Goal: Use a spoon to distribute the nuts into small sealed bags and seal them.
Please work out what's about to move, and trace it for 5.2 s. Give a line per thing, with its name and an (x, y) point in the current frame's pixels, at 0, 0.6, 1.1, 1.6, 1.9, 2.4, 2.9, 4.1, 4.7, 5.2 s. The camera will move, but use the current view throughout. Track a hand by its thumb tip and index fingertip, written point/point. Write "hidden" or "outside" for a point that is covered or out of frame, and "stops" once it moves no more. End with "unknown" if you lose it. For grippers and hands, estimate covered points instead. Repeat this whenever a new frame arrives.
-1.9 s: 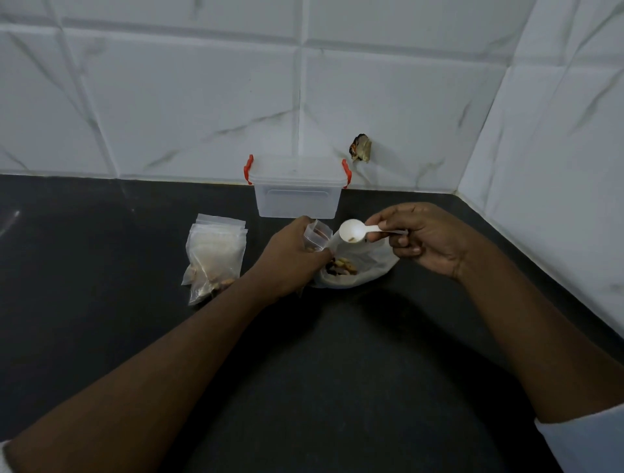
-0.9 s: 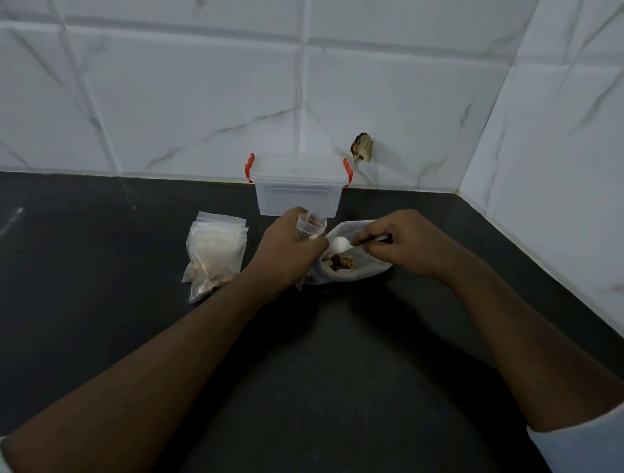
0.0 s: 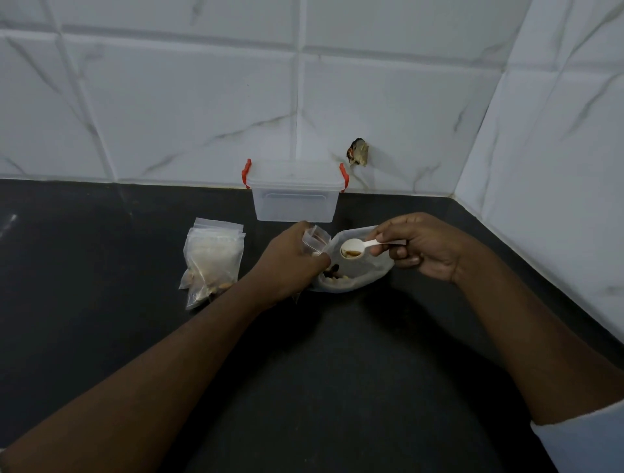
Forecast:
white plastic measuring spoon: (366, 246) (334, 231) (343, 263) (360, 268) (353, 264) (357, 220) (340, 223) (357, 257) hidden hidden
small clear zip bag of nuts: (315, 243) (315, 248) (308, 237) (312, 241) (311, 242) (314, 244) (313, 243) (305, 249) (314, 256) (311, 267)
left hand: (329, 255)/(322, 231) (332, 258)/(324, 228) (324, 240)/(317, 224) (328, 248)/(320, 229) (327, 248)/(319, 228) (331, 251)/(325, 232) (331, 252)/(324, 230) (336, 213)/(307, 216) (266, 183)/(294, 202) (260, 185)/(290, 204)
right hand: (380, 241)/(369, 244) (356, 238)/(343, 230) (361, 261)/(342, 261) (375, 258)/(362, 263) (365, 252)/(358, 258) (375, 222)/(361, 220) (361, 231)/(349, 223) (368, 266)/(354, 266) (334, 245)/(324, 239) (328, 251)/(320, 247)

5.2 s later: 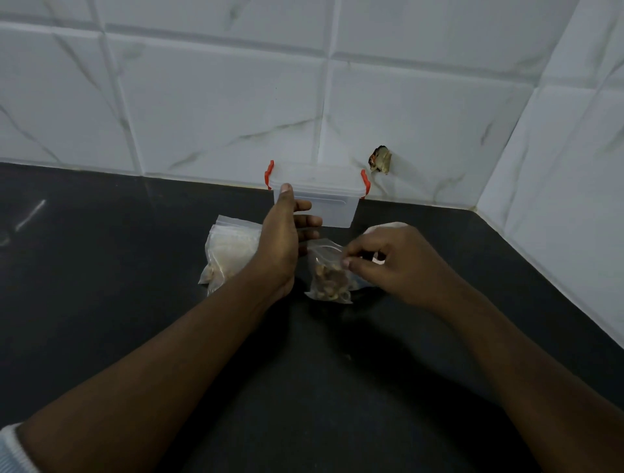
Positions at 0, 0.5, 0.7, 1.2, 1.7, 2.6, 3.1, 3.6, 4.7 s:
small clear zip bag of nuts: (330, 272) (333, 280) (334, 266) (346, 249) (352, 239) (349, 265) (357, 248) (357, 254) (351, 240)
left hand: (285, 187)/(311, 207) (294, 189)/(319, 210) (297, 190)/(322, 211) (329, 187)/(348, 214) (363, 269)/(345, 211) (317, 188)/(338, 206) (352, 237)/(355, 233) (349, 240)/(356, 234) (335, 218)/(348, 222)
right hand: (347, 257)/(340, 253) (350, 261)/(345, 263) (354, 250)/(350, 251) (369, 227)/(369, 231) (375, 221)/(372, 222) (371, 246)/(365, 244) (374, 223)/(377, 202) (364, 242)/(367, 235) (390, 222)/(382, 224)

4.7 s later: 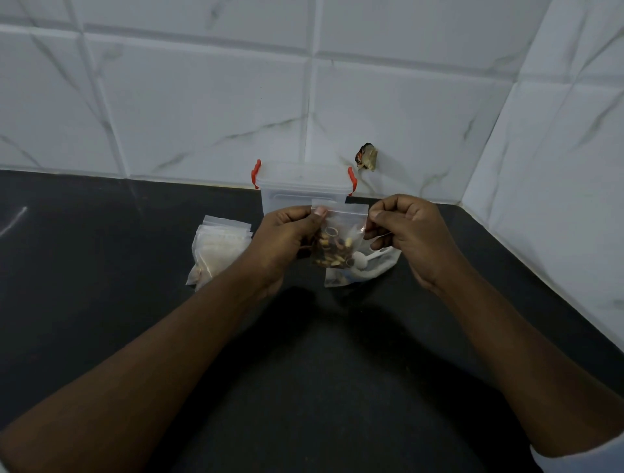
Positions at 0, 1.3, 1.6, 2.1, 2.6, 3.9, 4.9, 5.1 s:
small clear zip bag of nuts: (338, 236) (342, 248) (341, 255) (345, 252) (343, 252) (342, 250) (241, 280) (239, 280)
left hand: (321, 214)/(335, 218) (335, 227)/(336, 225) (334, 228)/(336, 231) (330, 227)/(332, 233) (331, 226)/(329, 234) (323, 224)/(321, 231) (238, 255)/(251, 251) (233, 253)/(245, 250)
right hand: (376, 217)/(368, 219) (359, 223)/(358, 232) (353, 226)/(355, 235) (361, 226)/(358, 229) (351, 226)/(354, 233) (361, 222)/(358, 227) (338, 238)/(326, 234) (339, 239)/(327, 237)

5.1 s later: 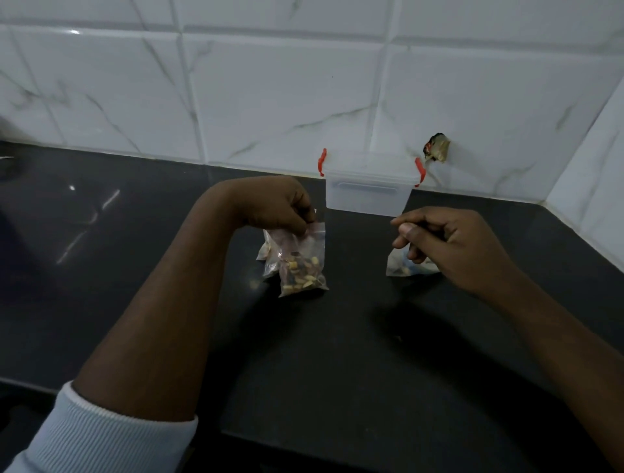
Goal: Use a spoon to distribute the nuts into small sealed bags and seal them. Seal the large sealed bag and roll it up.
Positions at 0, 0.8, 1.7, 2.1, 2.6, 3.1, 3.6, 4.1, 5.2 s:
white plastic measuring spoon: (440, 250) (440, 250) (431, 245) (474, 203) (431, 197) (430, 199) (438, 199) stops
large zip bag with blue seal: (409, 262) (437, 244) (424, 245) (423, 244) (421, 242) (421, 244) (422, 244) (419, 246) (431, 239)
left hand: (301, 234)/(312, 232) (434, 278)/(440, 230) (412, 262)/(413, 228) (398, 259)/(401, 226) (390, 253)/(397, 225) (391, 256)/(399, 225) (390, 259)/(399, 228) (378, 229)/(387, 218) (403, 234)/(392, 218)
right hand: (407, 227)/(394, 224) (462, 248)/(452, 242) (445, 249)/(432, 248) (481, 200)/(473, 201) (428, 215)/(425, 215) (428, 210)/(425, 207) (459, 227)/(449, 232) (467, 253)/(462, 241) (463, 234)/(456, 222)

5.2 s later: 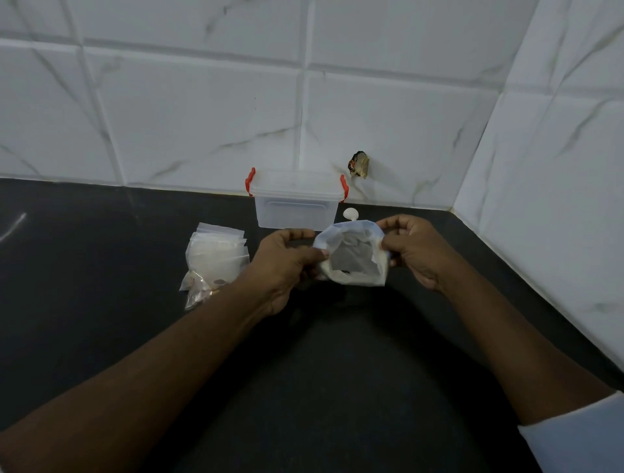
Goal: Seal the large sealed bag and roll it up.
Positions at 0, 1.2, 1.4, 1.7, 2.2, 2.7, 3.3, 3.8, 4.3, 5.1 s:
large zip bag with blue seal: (353, 254) (352, 251) (360, 256) (358, 256) (348, 248) (339, 237) (352, 248) (355, 260) (350, 258) (341, 245)
left hand: (326, 252)/(317, 236) (314, 244)/(315, 240) (332, 255)/(329, 254) (321, 250)/(317, 246) (320, 250)/(313, 234) (304, 244)/(296, 231) (311, 232)/(318, 236) (316, 248)/(314, 242) (317, 238)/(316, 237) (299, 248)/(297, 235)
right hand: (382, 246)/(376, 235) (393, 245)/(385, 238) (396, 250)/(393, 240) (387, 240)/(392, 236) (389, 236)/(380, 235) (392, 214)/(380, 214) (394, 242)/(385, 228) (399, 232)/(386, 235) (384, 226)/(383, 226) (389, 233)/(381, 227)

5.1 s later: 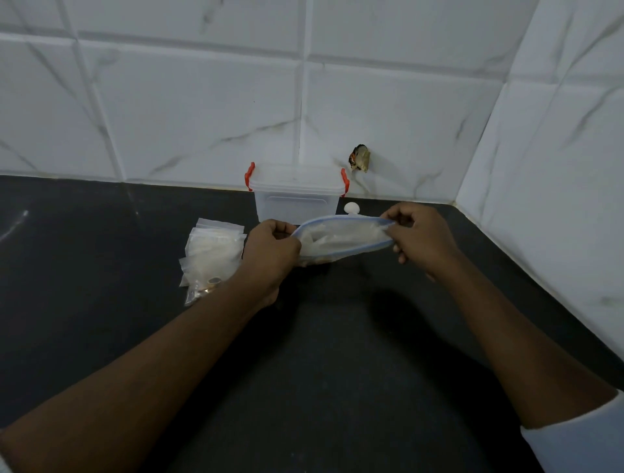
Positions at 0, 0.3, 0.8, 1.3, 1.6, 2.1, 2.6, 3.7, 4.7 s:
large zip bag with blue seal: (342, 239) (349, 241) (346, 250) (347, 253) (348, 251) (344, 237) (347, 230) (350, 245) (347, 239)
left hand: (299, 243)/(297, 230) (312, 233)/(313, 233) (308, 238)/(308, 233) (310, 230)/(302, 232) (315, 238)/(323, 236) (310, 242)/(302, 226) (309, 236)/(306, 226) (309, 232)/(301, 234) (298, 235)/(297, 226)
right hand: (390, 227)/(382, 221) (387, 230)/(378, 232) (377, 250)/(367, 243) (373, 243)/(380, 242) (376, 218)/(377, 228) (379, 234)/(380, 213) (383, 228)/(376, 221) (379, 220)/(390, 224) (399, 224)/(392, 221)

